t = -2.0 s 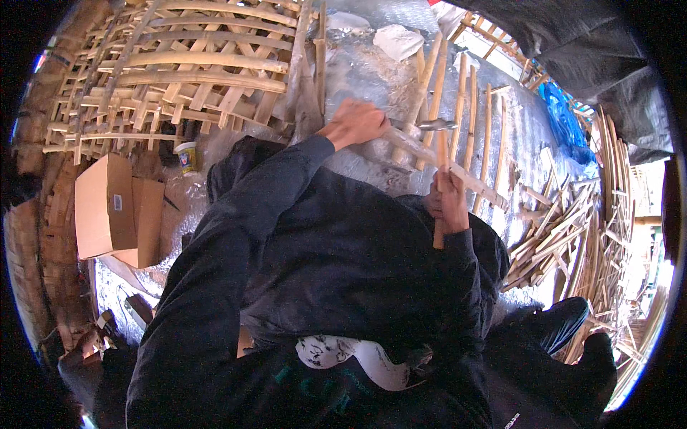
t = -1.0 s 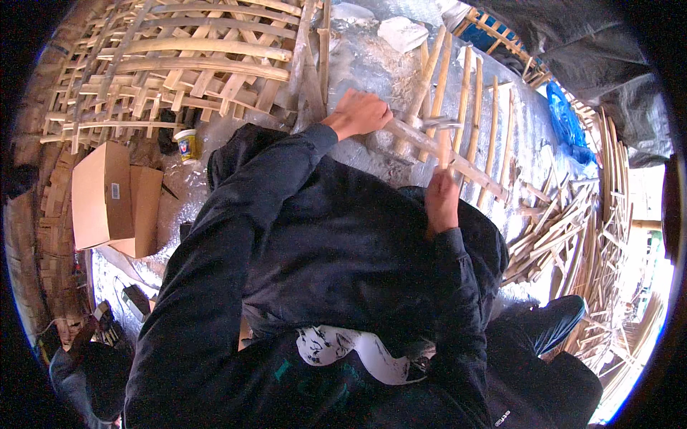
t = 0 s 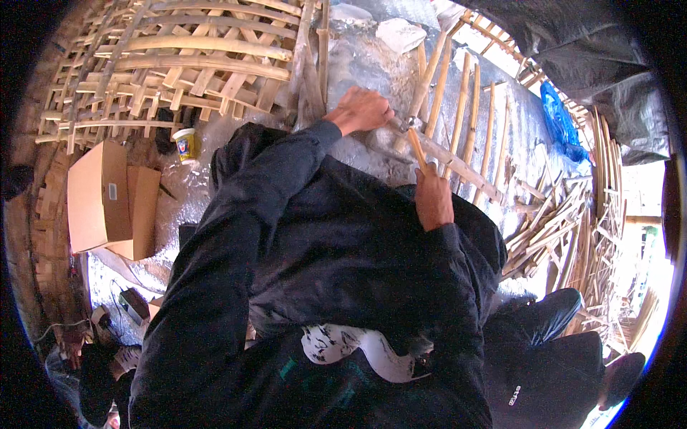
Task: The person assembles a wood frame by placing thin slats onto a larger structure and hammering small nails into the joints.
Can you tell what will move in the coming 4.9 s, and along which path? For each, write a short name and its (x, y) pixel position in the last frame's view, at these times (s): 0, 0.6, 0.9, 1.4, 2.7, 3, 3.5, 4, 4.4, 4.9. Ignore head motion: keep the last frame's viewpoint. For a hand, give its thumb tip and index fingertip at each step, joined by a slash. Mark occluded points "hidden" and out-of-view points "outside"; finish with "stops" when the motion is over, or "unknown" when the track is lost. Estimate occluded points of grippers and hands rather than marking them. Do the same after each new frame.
wooden-handled hammer: (419, 152) (424, 152) (419, 153) (423, 152) (521, 194) (516, 185) (517, 189) (509, 182) (504, 179) (496, 174)
comb-like bamboo slat frame: (454, 142) (455, 144) (458, 141) (459, 142) (412, 42) (379, 55) (379, 56) (382, 55) (388, 56) (385, 60)
left hand: (388, 114)/(374, 116) (391, 112)/(377, 114) (392, 114)/(380, 115) (391, 110)/(377, 113) (412, 90)/(405, 111) (411, 93)/(413, 110) (412, 90)/(403, 80) (392, 100)/(390, 85) (394, 100)/(394, 80) (401, 91)/(394, 83)
right hand: (418, 172)/(426, 173) (422, 171)/(430, 169) (419, 172)/(429, 170) (422, 169)/(432, 167) (513, 194)/(503, 196) (507, 188)/(497, 192) (511, 190)/(499, 196) (501, 186)/(490, 191) (499, 181)/(488, 189) (491, 177)/(481, 187)

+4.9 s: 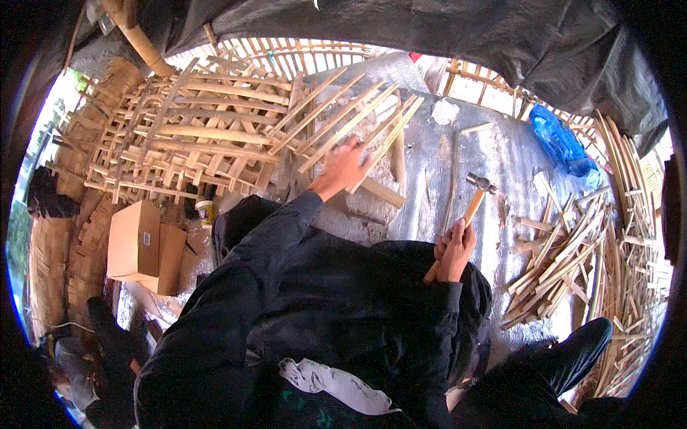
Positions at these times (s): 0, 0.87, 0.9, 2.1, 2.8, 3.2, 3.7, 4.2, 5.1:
wooden-handled hammer: (469, 213) hidden hidden (467, 219) (461, 216) (460, 217) (459, 215) (453, 213) (460, 218)
comb-like bamboo slat frame: (335, 134) (317, 80) (318, 78) (317, 165) stops
left hand: (370, 157)/(364, 152) (317, 89)/(304, 86) (313, 85)/(300, 83) (301, 202)/(295, 199) outside outside (295, 405)/(308, 403) (273, 333)/(273, 328) (209, 246)/(209, 240)

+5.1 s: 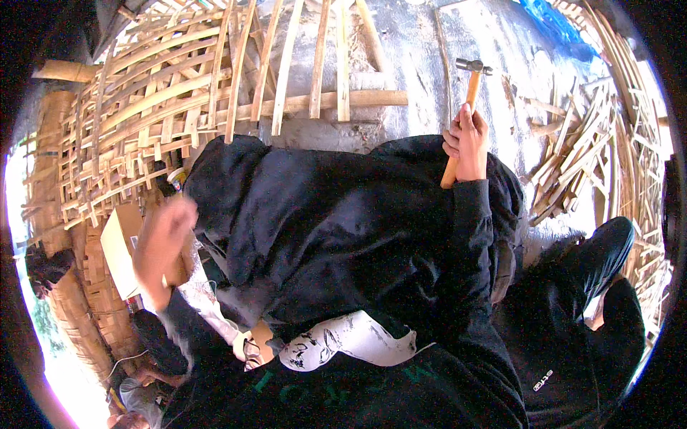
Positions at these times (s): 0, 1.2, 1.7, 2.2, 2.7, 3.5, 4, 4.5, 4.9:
wooden-handled hammer: (469, 105) (468, 107) (454, 106) (438, 100) (427, 81) (417, 89) (409, 95) stops
comb-like bamboo slat frame: (284, 77) (284, 77) (284, 77) (284, 77) (291, 72) (286, 68) (280, 70) (282, 66) (270, 51)
single bamboo slat: (371, 39) (371, 39) (371, 39) (371, 39) (371, 39) (368, 19) (383, 4) (322, 22) outside
left hand: (191, 218)/(189, 211) (352, 156)/(349, 145) (331, 152)/(327, 146) (326, 108)/(324, 103) (337, 76)/(335, 72) (324, 83)/(324, 81) (310, 73)/(311, 68) (331, 82)/(319, 63) (326, 61)/(315, 44)
right hand: (465, 104)/(458, 121) (455, 103)/(455, 117) (453, 105)/(452, 117) (448, 105)/(451, 114) (430, 104)/(436, 100) (372, 64)/(385, 58) (405, 57)/(403, 60) (346, 92)/(368, 66) (346, 68)/(361, 35)

